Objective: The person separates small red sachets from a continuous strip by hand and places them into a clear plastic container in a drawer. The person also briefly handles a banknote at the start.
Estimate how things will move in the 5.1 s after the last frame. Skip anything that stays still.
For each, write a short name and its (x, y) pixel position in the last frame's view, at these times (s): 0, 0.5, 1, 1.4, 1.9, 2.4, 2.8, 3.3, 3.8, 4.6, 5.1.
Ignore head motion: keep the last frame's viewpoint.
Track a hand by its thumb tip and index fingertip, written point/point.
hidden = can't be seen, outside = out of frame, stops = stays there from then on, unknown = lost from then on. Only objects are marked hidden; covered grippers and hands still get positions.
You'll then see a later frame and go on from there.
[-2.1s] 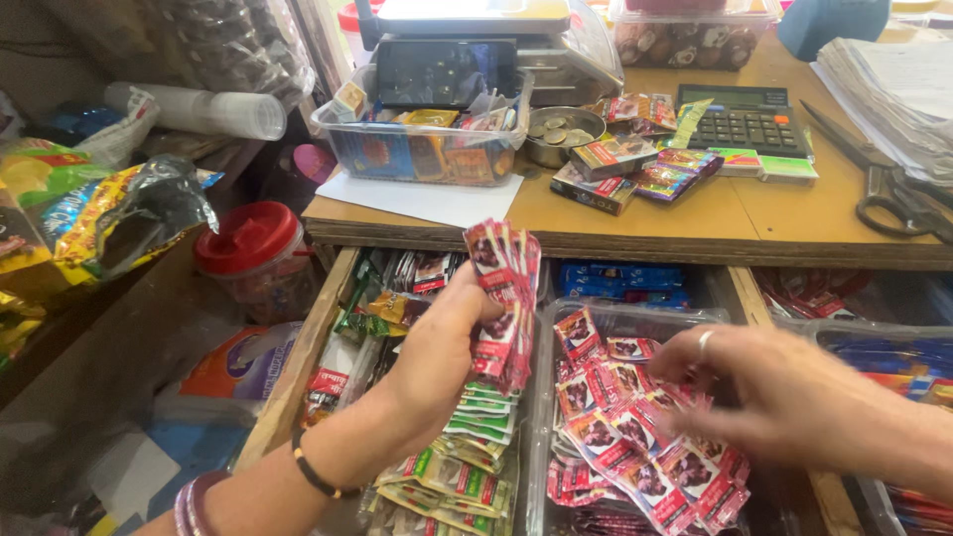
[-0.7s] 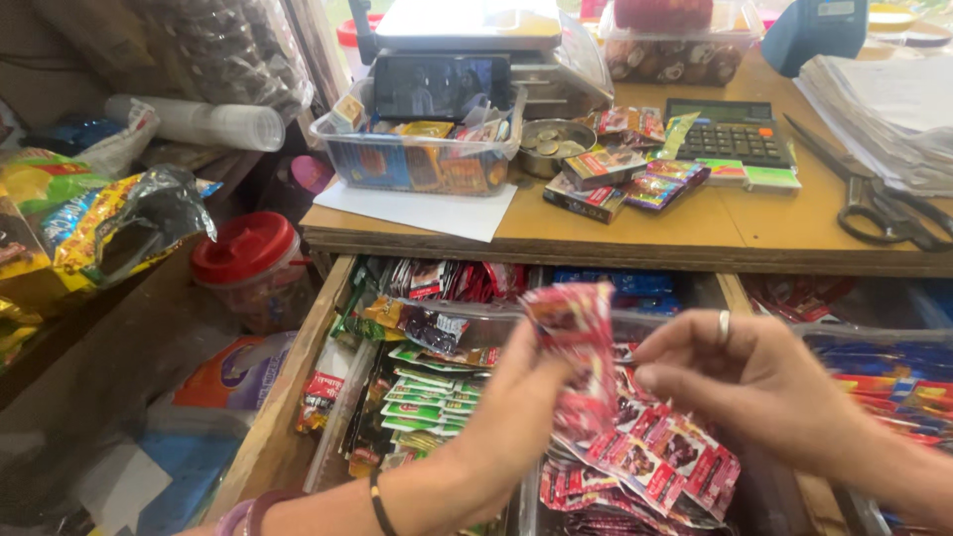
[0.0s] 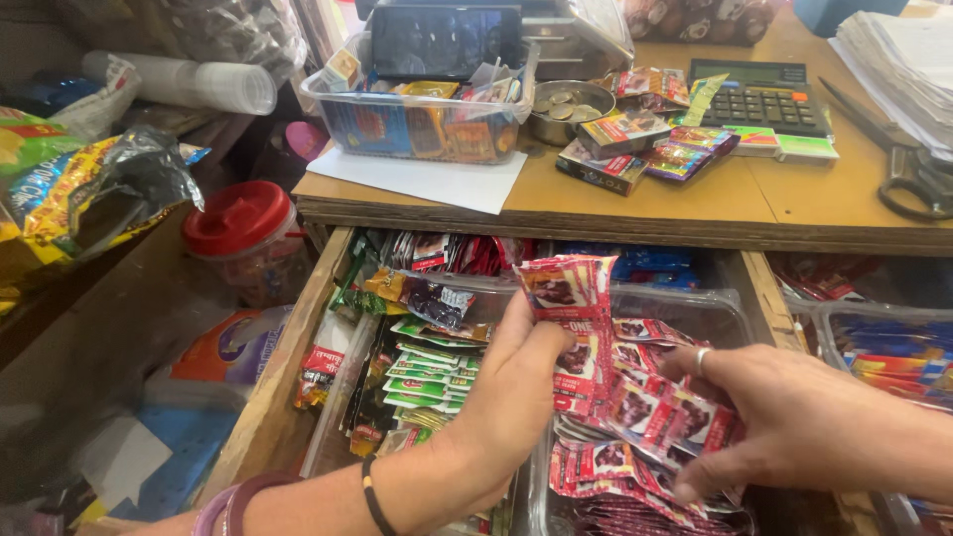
stack of red sachets: (575, 331) (585, 343) (588, 330) (576, 319) (616, 348) (592, 331) (592, 341) (592, 346) (586, 330) (575, 327) (587, 329)
short red sachet strip: (670, 417) (677, 365) (665, 373) (667, 340) hidden hidden hidden hidden hidden hidden hidden
short red sachet strip: hidden hidden hidden hidden hidden (668, 406) (698, 352) (670, 352) (665, 307) hidden hidden
left hand: (563, 331)/(588, 287) (576, 345)/(598, 321) (579, 336)/(588, 299) (578, 321)/(591, 282) (596, 367)/(609, 321) (586, 334)/(599, 292) (589, 350)/(605, 316) (594, 350)/(599, 313) (588, 334)/(599, 288) (567, 330)/(579, 298) (583, 331)/(596, 291)
right hand: (661, 471)/(652, 361) (668, 362)/(672, 347) (663, 392)/(665, 355) (679, 343)/(655, 322) (678, 378)/(657, 346) (682, 425)/(677, 385) (698, 333)/(710, 333) (670, 359)/(674, 341) (692, 312)/(677, 302) (643, 389)/(635, 333) (695, 320)/(692, 338)

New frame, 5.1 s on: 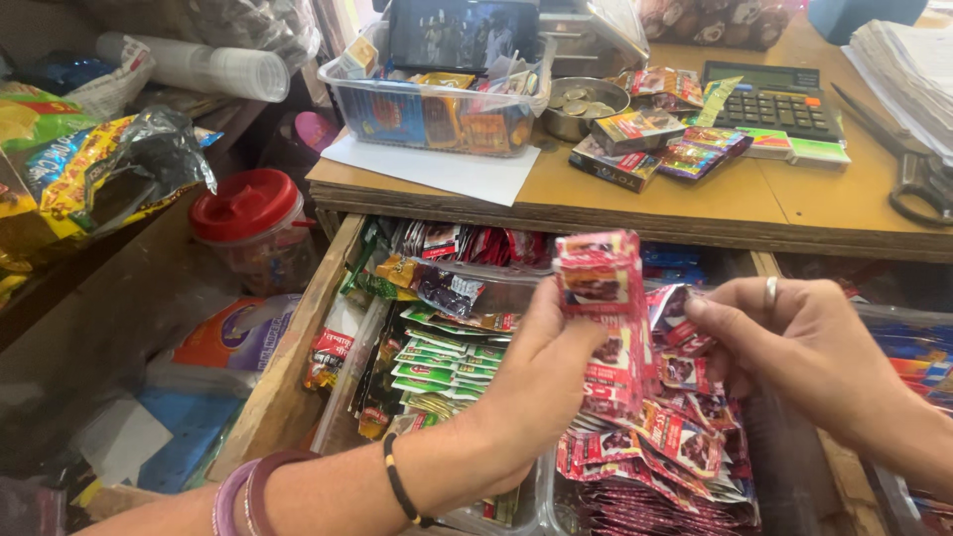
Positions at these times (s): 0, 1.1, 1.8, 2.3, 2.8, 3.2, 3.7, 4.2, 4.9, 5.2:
stack of red sachets: (605, 319) (584, 293) (593, 304) (620, 327) (622, 321) (625, 320) (613, 316) (642, 335) (644, 341) (629, 338)
short red sachet strip: hidden hidden (692, 308) (714, 313) (698, 307) (701, 332) (708, 303) (702, 314) hidden hidden
left hand: (601, 320)/(614, 282) (581, 296)/(590, 251) (582, 312)/(596, 274) (614, 336)/(630, 291) (615, 328)/(633, 290) (619, 328)/(636, 295) (609, 324)/(626, 289) (627, 342)/(637, 294) (629, 348)/(641, 314) (624, 342)/(638, 299)
right hand: (707, 316)/(703, 335) (692, 339)/(683, 320) (703, 312)/(698, 311) (715, 309)/(727, 315) (713, 306)/(709, 326) (721, 321)/(728, 348) (732, 301)/(761, 299) (714, 329)/(725, 287) (697, 352)/(683, 334) (695, 358)/(671, 330)

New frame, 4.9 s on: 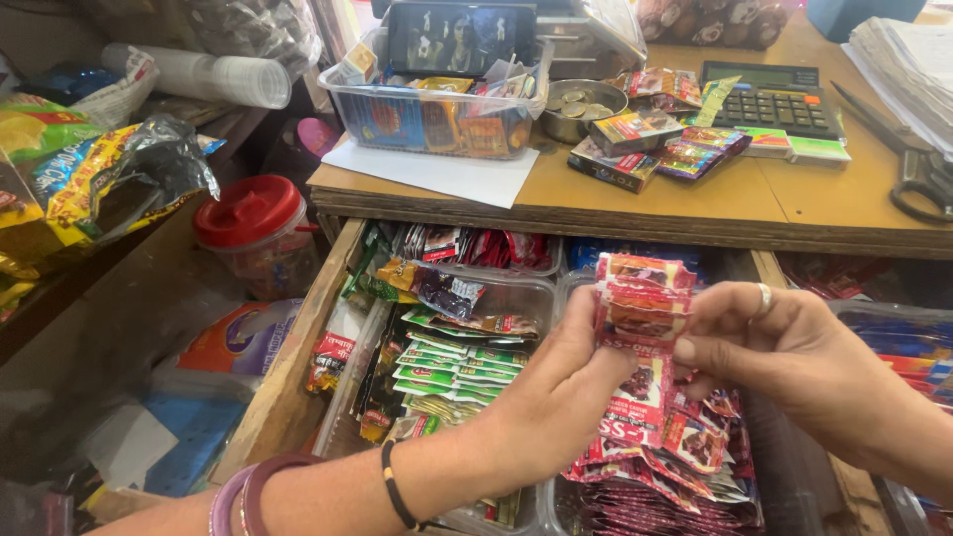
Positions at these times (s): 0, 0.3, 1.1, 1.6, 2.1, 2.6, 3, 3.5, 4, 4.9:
stack of red sachets: (642, 342) (627, 339) (590, 306) (601, 313) (620, 331) (624, 329) (637, 341) (639, 338) (644, 340) (581, 288)
left hand: (625, 349)/(637, 316) (621, 343)/(634, 301) (594, 313)/(600, 269) (598, 322)/(607, 283) (623, 333)/(631, 291) (623, 332)/(640, 283) (637, 346)/(655, 295) (638, 344)/(660, 294) (633, 350)/(658, 295) (581, 283)/(594, 250)
right hand: (696, 353)/(681, 335) (694, 359)/(669, 331) (691, 326)/(681, 305) (685, 351)/(684, 324) (685, 337)/(673, 329) (696, 371)/(671, 333) (693, 369)/(682, 337) (698, 373)/(688, 339) (692, 387)/(691, 344) (681, 367)/(673, 316)

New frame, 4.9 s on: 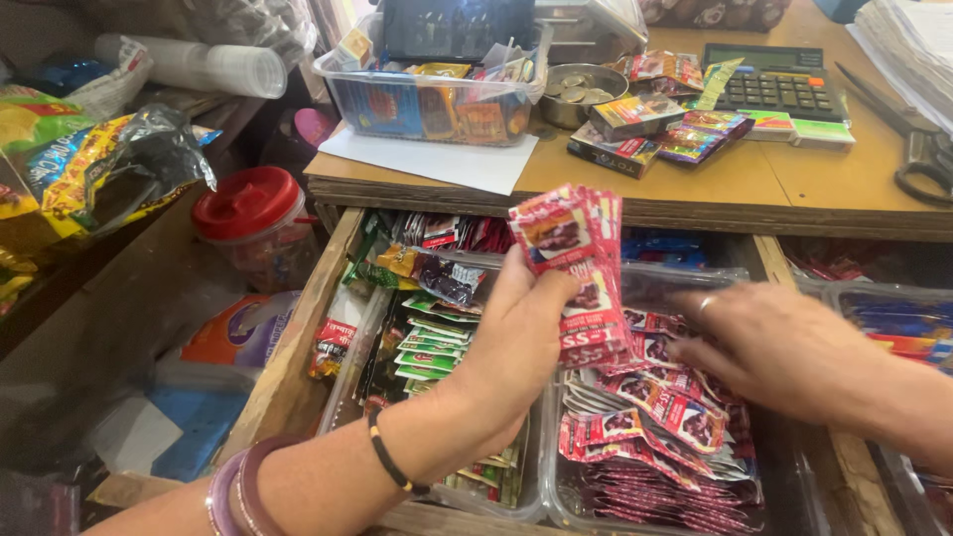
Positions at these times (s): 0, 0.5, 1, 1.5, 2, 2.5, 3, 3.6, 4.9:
stack of red sachets: (576, 274) (593, 291) (601, 297) (607, 306) (628, 310) (636, 326) (647, 359) (680, 361) (734, 296)
short red sachet strip: hidden hidden (709, 300) (675, 273) (665, 273) hidden hidden hidden hidden
left hand: (575, 269)/(589, 235) (587, 290)/(602, 255) (596, 299)/(607, 264) (608, 306)/(613, 261) (622, 323)/(636, 282) (639, 342)/(644, 294) (674, 317)/(672, 298) (720, 338)/(666, 252) (743, 461)/(730, 230)
right hand: (678, 353)/(670, 302) (692, 349)/(737, 359) (728, 306)/(735, 301) (685, 318)/(660, 278) (658, 385)/(638, 294) (641, 391)/(627, 302) (648, 416)/(631, 363) (662, 408)/(624, 379) (679, 356)/(666, 313)

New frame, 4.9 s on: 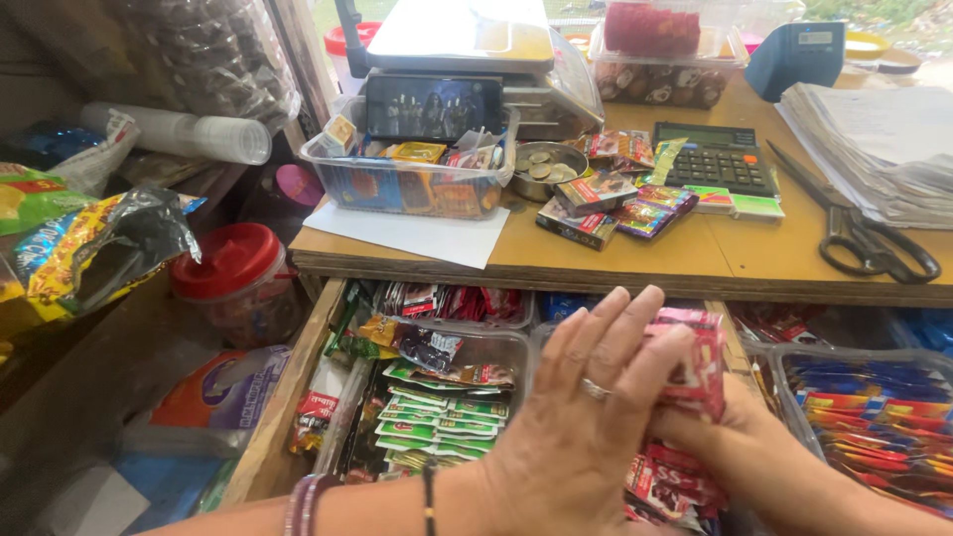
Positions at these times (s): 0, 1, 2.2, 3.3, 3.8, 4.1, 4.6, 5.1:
stack of red sachets: (685, 369) (667, 401) (653, 399) (662, 403) (660, 419) (663, 420) (668, 406) (736, 338)
left hand: (697, 531)/(670, 329) (681, 507)/(709, 368) (632, 374)/(650, 321) (661, 522)/(669, 363) (655, 463)/(648, 404) (641, 438)/(648, 373) (651, 419)/(647, 304) (611, 372)/(604, 325)
right hand: (643, 420)/(630, 376) (636, 470)/(615, 397) (641, 474)/(626, 413) (663, 463)/(636, 409) (650, 501)/(627, 430) (649, 500)/(618, 425) (653, 450)/(631, 426) (697, 343)/(679, 340)

